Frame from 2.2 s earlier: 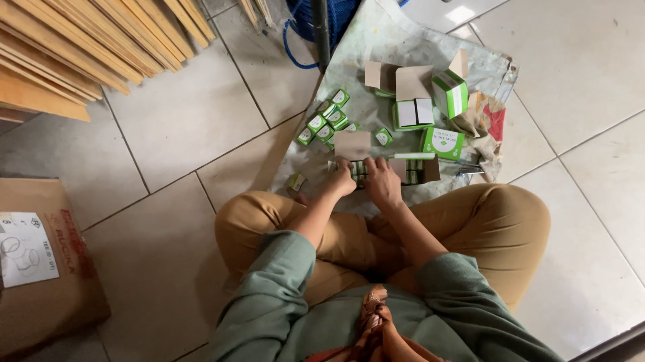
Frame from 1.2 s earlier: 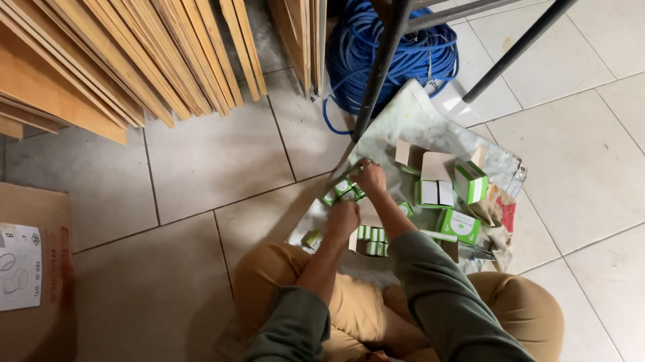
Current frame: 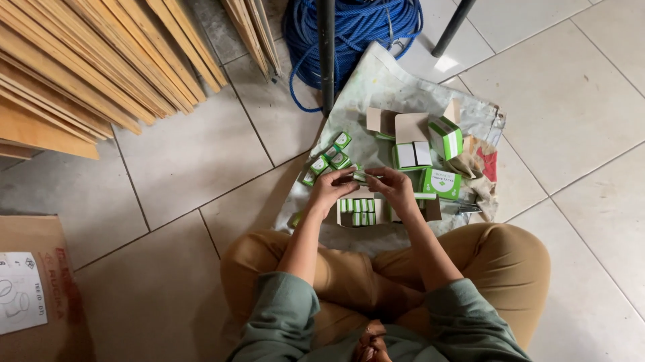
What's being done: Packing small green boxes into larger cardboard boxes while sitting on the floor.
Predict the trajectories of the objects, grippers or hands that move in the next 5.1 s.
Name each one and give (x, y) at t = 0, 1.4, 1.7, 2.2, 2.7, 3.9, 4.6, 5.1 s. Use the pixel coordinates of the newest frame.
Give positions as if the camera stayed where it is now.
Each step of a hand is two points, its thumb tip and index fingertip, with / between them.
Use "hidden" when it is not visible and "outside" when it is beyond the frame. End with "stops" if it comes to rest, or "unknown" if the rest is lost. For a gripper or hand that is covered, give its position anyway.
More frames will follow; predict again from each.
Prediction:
small green box: (360, 176) (360, 178) (359, 180) (355, 184) (348, 219) hidden hidden hidden
small green box: (384, 177) (384, 177) (384, 177) (384, 177) (384, 177) (381, 178) (368, 191) (354, 214)
left hand: (359, 181)/(354, 166) (359, 183)/(352, 172) (362, 188)/(351, 178) (359, 191)/(347, 183) (346, 220)/(342, 207) (348, 222)/(346, 212) stops
right hand: (366, 179)/(368, 172) (366, 185)/(367, 175) (366, 187)/(365, 177) (364, 195)/(363, 181) (348, 223)/(349, 217) (385, 171)/(381, 166) (370, 194)/(374, 183) (351, 218)/(361, 209)

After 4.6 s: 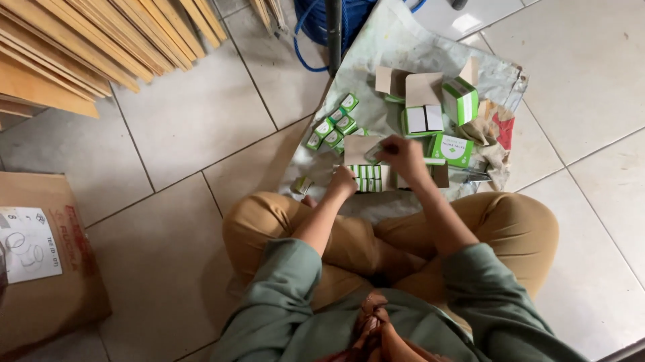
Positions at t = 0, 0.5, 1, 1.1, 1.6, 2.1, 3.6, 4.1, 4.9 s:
small green box: (375, 154) (360, 179) (359, 181) (358, 182) hidden hidden hidden hidden hidden
left hand: (353, 183)/(351, 176) (351, 183)/(352, 177) (349, 180)/(355, 176) (344, 178)/(353, 175) (341, 174)/(348, 170) (342, 177)/(346, 178) (330, 168)/(334, 162) (335, 172)/(343, 167) (352, 179)/(342, 169)
right hand: (377, 157)/(381, 146) (356, 182)/(366, 173) (356, 187)/(364, 178) (356, 187)/(363, 179) (349, 183)/(354, 177) (353, 183)/(356, 176) (382, 185)/(381, 169) (380, 180)/(368, 174) (389, 159)/(384, 144)

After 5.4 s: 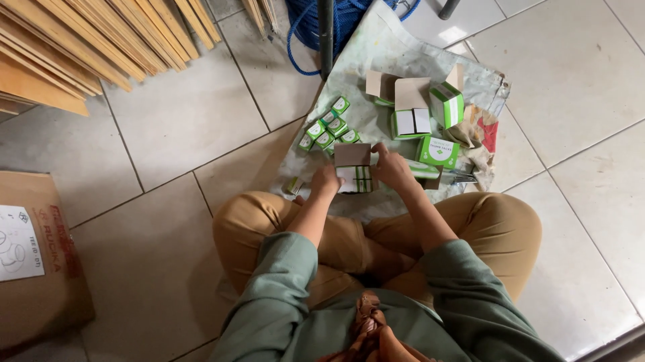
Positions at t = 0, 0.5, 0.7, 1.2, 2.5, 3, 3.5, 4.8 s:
left hand: (344, 181)/(333, 174) (331, 178)/(334, 161) (325, 174)/(345, 171) (340, 195)/(349, 173) (340, 191)/(351, 172) (339, 182)/(350, 171) (342, 183)/(349, 175) (348, 180)/(352, 176)
right hand: (374, 171)/(374, 152) (378, 171)/(370, 149) (381, 186)/(366, 174) (364, 195)/(362, 178) (368, 194)/(362, 180) (373, 192)/(369, 184) (372, 187)/(369, 189) (357, 190)/(357, 181)

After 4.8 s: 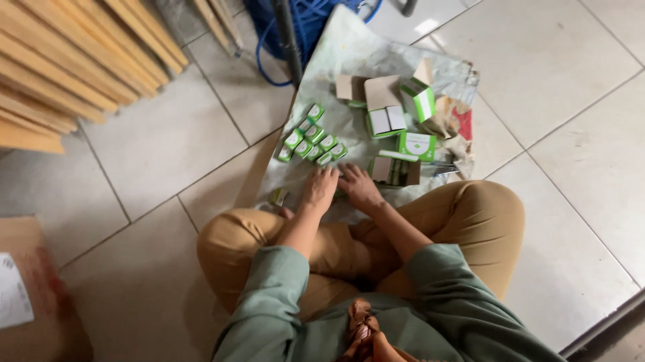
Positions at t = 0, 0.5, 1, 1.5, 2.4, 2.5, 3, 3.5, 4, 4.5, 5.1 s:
green and white cardboard carton: (340, 183) (341, 172) (476, 100) (461, 109) (339, 106) (348, 102) (352, 106) stops
green and white cardboard carton: (395, 170) (395, 170) (395, 170) (395, 170) (395, 170) (395, 170) (395, 170) (359, 179) (351, 180) stops
left hand: (329, 183)/(332, 178) (336, 184)/(341, 163) (327, 163)/(325, 141) (326, 177)/(323, 160) (333, 182)/(327, 165) (333, 181)/(328, 164) (333, 175)/(331, 162) (365, 186)/(345, 156) (318, 183)/(318, 167) (319, 181)/(336, 170) (327, 185)/(336, 163)
right hand: (339, 192)/(338, 182) (347, 180)/(349, 170) (476, 118)/(485, 115) (458, 129)/(471, 120) (343, 124)/(348, 106) (347, 119)/(355, 104) (395, 147)/(401, 133) (367, 167)/(361, 158) (367, 164)/(375, 155) (370, 156)/(379, 168) (371, 184)/(373, 172)

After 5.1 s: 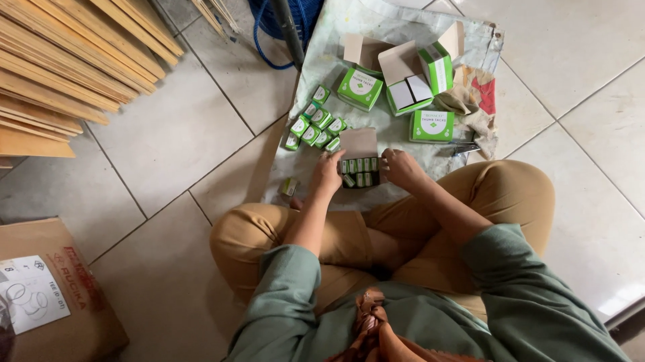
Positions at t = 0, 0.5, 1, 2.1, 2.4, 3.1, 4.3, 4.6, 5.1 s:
green and white cardboard carton: (360, 169) (371, 168) (375, 167) (375, 164) stops
left hand: (337, 176)/(344, 152) (348, 174)/(355, 154) (357, 184)/(356, 153) (364, 184)/(362, 154) (365, 186)/(364, 152) (361, 181)/(365, 150) (365, 176)/(366, 150) stops
right hand: (383, 172)/(384, 158) (393, 169)/(393, 141) (395, 168)/(381, 149) (385, 165)/(373, 153) (378, 178)/(368, 167) (368, 181)/(369, 168) (381, 184)/(375, 172) (378, 180)/(375, 178) (381, 179)/(372, 172)

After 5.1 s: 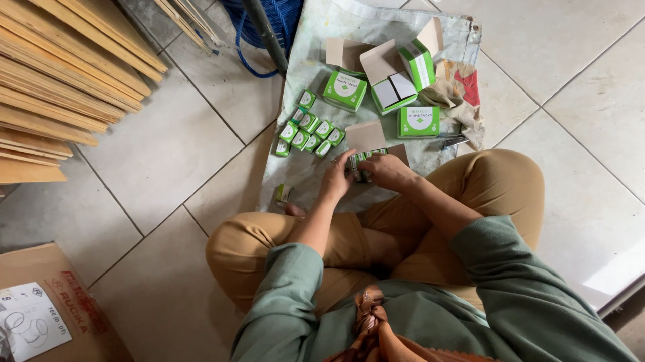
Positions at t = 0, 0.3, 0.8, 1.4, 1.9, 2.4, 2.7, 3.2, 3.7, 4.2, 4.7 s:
small green box: (336, 137) (336, 137) (336, 137) (336, 137) (333, 138) (335, 138) (335, 140) (335, 141) (352, 132) (376, 173) (373, 174)
left hand: (355, 173)/(354, 148) (367, 173)/(355, 149) (364, 171)/(353, 149) (371, 175)/(356, 148) (370, 177)/(353, 151) (371, 179)/(355, 148) (370, 178)/(355, 148) (370, 176)/(354, 148) (372, 176)/(356, 147) (369, 179)/(357, 149) (366, 178)/(358, 148)
right hand: (371, 176)/(362, 170) (365, 171)/(359, 166) (376, 170)/(377, 158) (375, 170)/(375, 160) (334, 134)/(341, 125) (340, 137)/(336, 127) (341, 138)/(333, 135) (344, 147)/(337, 139) (359, 136)/(356, 133) (387, 176)/(380, 172) (382, 171)/(375, 170)

